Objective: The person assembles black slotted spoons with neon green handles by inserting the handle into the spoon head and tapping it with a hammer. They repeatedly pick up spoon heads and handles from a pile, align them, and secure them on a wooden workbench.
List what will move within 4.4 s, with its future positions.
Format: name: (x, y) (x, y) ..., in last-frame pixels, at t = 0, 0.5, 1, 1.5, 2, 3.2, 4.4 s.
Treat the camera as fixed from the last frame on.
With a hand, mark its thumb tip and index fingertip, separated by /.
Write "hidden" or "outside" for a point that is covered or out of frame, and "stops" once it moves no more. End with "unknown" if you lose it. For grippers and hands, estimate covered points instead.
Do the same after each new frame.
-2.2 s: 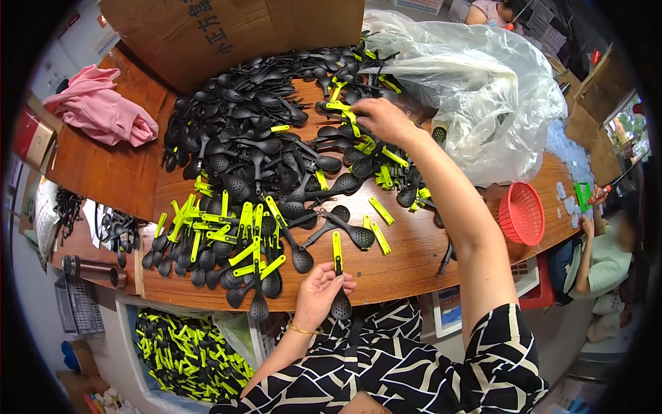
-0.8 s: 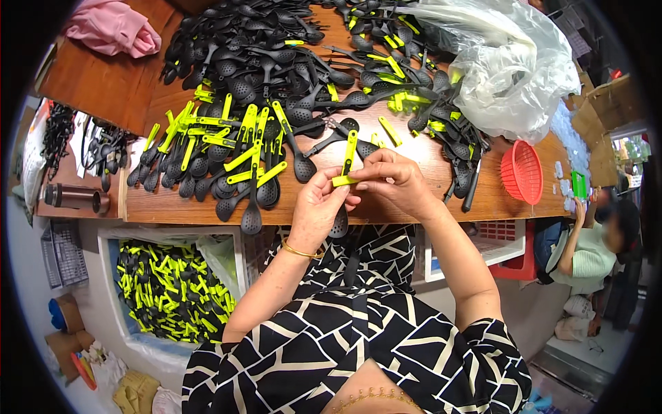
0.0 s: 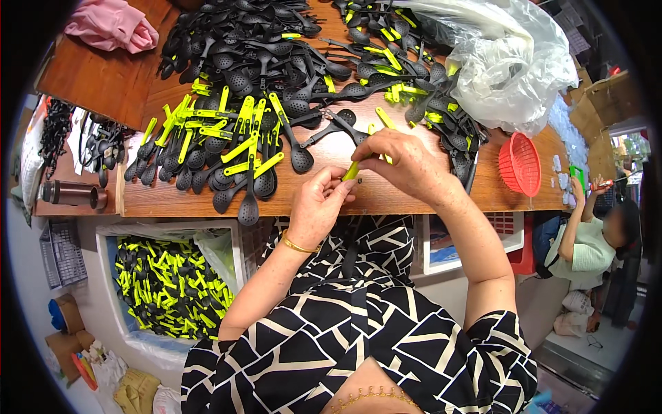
black slotted spoon with green handle: (341, 188) (346, 187) (340, 198) (348, 223) (318, 229) (328, 222) hidden
neon green handle cover: (353, 170) (359, 166) (356, 174) (374, 197) (326, 204) (336, 195) hidden
small hammer with black grip: (473, 171) (473, 171) (473, 171) (473, 171) (475, 167) (368, 208) (383, 172)
neon green handle piece: (387, 156) (387, 156) (387, 156) (387, 156) (387, 156) (387, 156) (394, 136)
left hand: (349, 184)/(351, 176) (348, 187)/(348, 183) (347, 193)/(349, 187) (346, 220)/(362, 216) (321, 227)/(323, 222) (331, 220)/(337, 220) (247, 221)/(247, 210)
right hand: (365, 165)/(362, 157) (350, 172)/(350, 162) (348, 184)/(348, 175) (373, 211)/(371, 198) (473, 173)/(482, 163) (400, 222)/(389, 206) (400, 142)/(403, 135)

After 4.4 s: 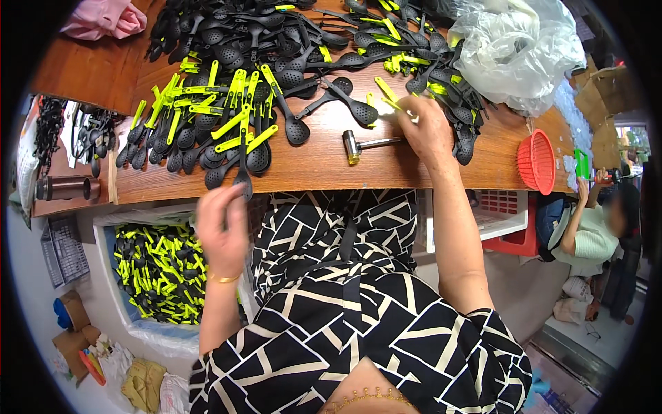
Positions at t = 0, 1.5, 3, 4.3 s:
black slotted spoon: (353, 105) (344, 150) (322, 162) (328, 181)
neon green handle piece: (394, 106) (389, 118) (332, 119) (330, 131)
neon green handle cover: hidden hidden (385, 32) (342, 133)
left hand: (238, 199)/(238, 187) (360, 147)/(364, 133) (330, 148)/(328, 143) (332, 164)/(333, 152)
right hand: (401, 112)/(403, 105) (386, 122)/(384, 107) (391, 38)/(393, 35) (340, 141)/(334, 108)

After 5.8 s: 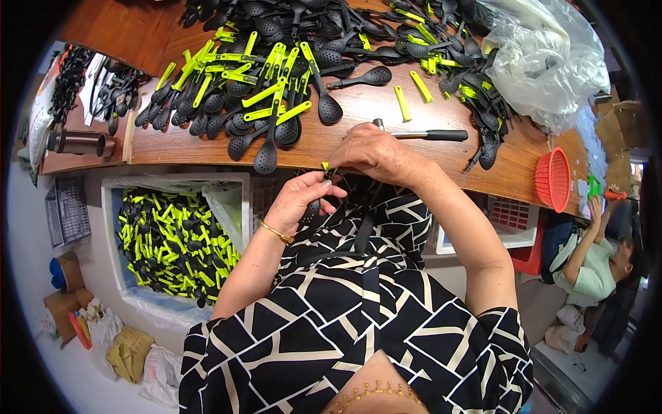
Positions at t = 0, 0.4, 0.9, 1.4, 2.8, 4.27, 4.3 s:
black slotted spoon: (320, 188) (323, 190) (323, 192) (325, 190) (334, 194) stops
neon green handle cover: (327, 166) (333, 170) (333, 173) (346, 154) (345, 177) stops
left hand: (328, 182)/(337, 180) (331, 181)/(338, 178) (332, 180)/(340, 179) (336, 179)/(344, 180) (342, 188)/(351, 186) stops
right hand: (348, 173)/(336, 164) (345, 173)/(335, 166) (339, 170)/(338, 169) (351, 173)/(335, 168) (360, 176)/(344, 166) (359, 178)/(354, 168) (358, 177)/(353, 168)

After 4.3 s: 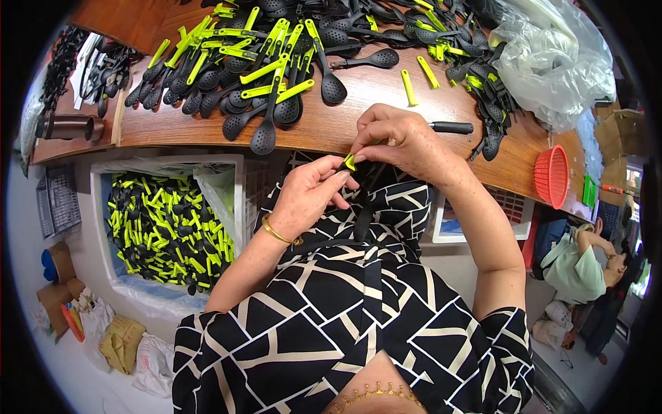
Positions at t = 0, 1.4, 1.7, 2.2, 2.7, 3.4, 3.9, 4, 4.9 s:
small hammer with black grip: (434, 126) (409, 142) (388, 147) (383, 150) (391, 145) (416, 138) (428, 135) stops
black slotted spoon: (339, 174) (323, 174) (324, 175) (325, 173) (323, 176) (292, 188) hidden hidden hidden
neon green handle cover: (351, 161) (340, 133) (339, 135) (338, 136) (335, 141) (306, 157) hidden hidden hidden
neon green handle piece: (428, 71) (428, 71) (428, 71) (428, 71) (428, 71) (428, 71) (428, 71) (428, 69) (454, 94)
black slotted spoon: (369, 61) (369, 61) (369, 61) (369, 61) (369, 61) (369, 61) (369, 61) (369, 61) (400, 41)
left hand: (346, 174)/(354, 167) (333, 159)/(340, 160) (333, 160)/(341, 159) (337, 161)/(343, 159) (331, 164)/(330, 159) (296, 182)/(300, 171) (180, 185)/(164, 176) (210, 157)/(198, 138) (383, 57)/(385, 49)
right hand: (363, 160)/(358, 150) (440, 156)/(445, 142) (417, 170)/(410, 149) (410, 173)/(402, 149) (421, 168)/(414, 149) (445, 157)/(440, 140) (438, 86)/(439, 77) (432, 83)/(436, 79) (434, 94)/(434, 89)

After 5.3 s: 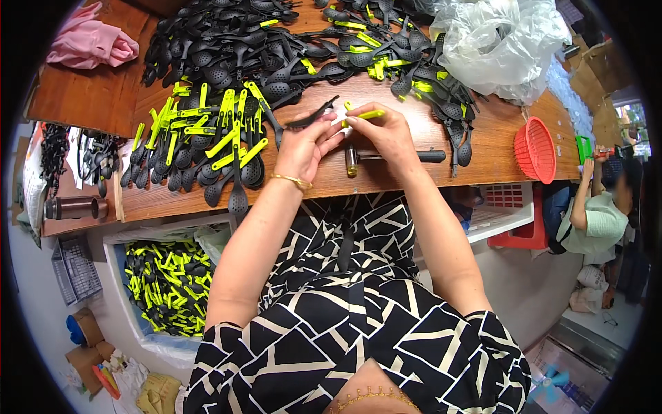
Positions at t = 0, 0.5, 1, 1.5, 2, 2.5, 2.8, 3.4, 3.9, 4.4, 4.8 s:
neon green handle piece: (364, 117) (394, 116) (387, 100) (356, 113) (355, 114) (349, 131) (349, 131) (359, 125) (352, 130) (342, 143) (346, 143)
black slotted spoon: (310, 117) (357, 88) (349, 101) (340, 116) (343, 117) (331, 135) (333, 136) (332, 133) (331, 136) (322, 149) (325, 150)
left hand: (331, 120)/(330, 111) (346, 96)/(347, 85) (346, 76)/(347, 77) (345, 118)/(347, 108) (341, 119)/(347, 109) (335, 137)/(339, 130) (337, 140)/(341, 137) (332, 137)/(336, 130) (335, 141)/(340, 134) (338, 156)/(338, 151) (345, 155)/(337, 144)
right hand: (352, 121)/(351, 116) (394, 120)/(397, 115) (390, 109)/(387, 102) (369, 117)/(367, 109) (368, 115)/(368, 110) (363, 130)/(358, 124) (362, 129)/(356, 122) (357, 136)/(356, 128) (360, 127)/(357, 121) (353, 143)/(353, 133) (356, 143)/(354, 133)

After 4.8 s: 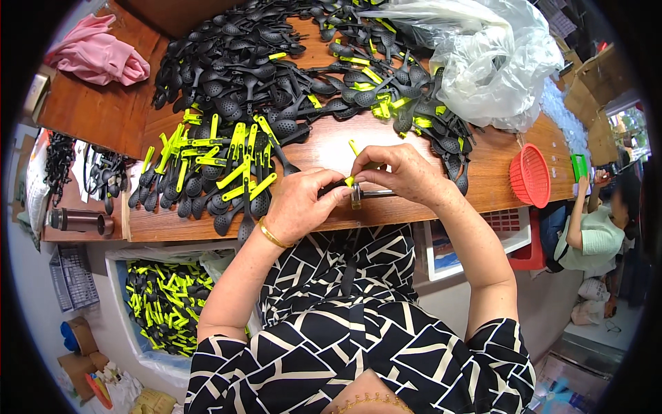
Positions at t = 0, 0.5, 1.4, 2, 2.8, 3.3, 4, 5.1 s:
neon green handle piece: (351, 180) (347, 176) (333, 202) (325, 216) (329, 208) (324, 208) (319, 186) (323, 199)
black slotted spoon: (331, 186) (330, 184) (315, 256) (326, 246) (320, 243) (319, 241) (315, 224) (309, 234)
neon green handle cover: hidden hidden hidden hidden hidden (338, 55) (331, 141) (328, 195)
left hand: (350, 191)/(342, 180) (344, 187)/(342, 175) (319, 246)/(328, 244) (327, 241)/(332, 236) (323, 231)/(327, 220) (323, 230)/(326, 225) (317, 212)/(319, 198) (319, 227)/(319, 219)
right hand: (360, 179)/(358, 170) (355, 177)/(351, 165) (332, 238)/(327, 235) (321, 231)/(306, 205) (376, 83)/(374, 80) (339, 47)/(342, 44) (342, 140)/(331, 130) (322, 215)/(320, 197)

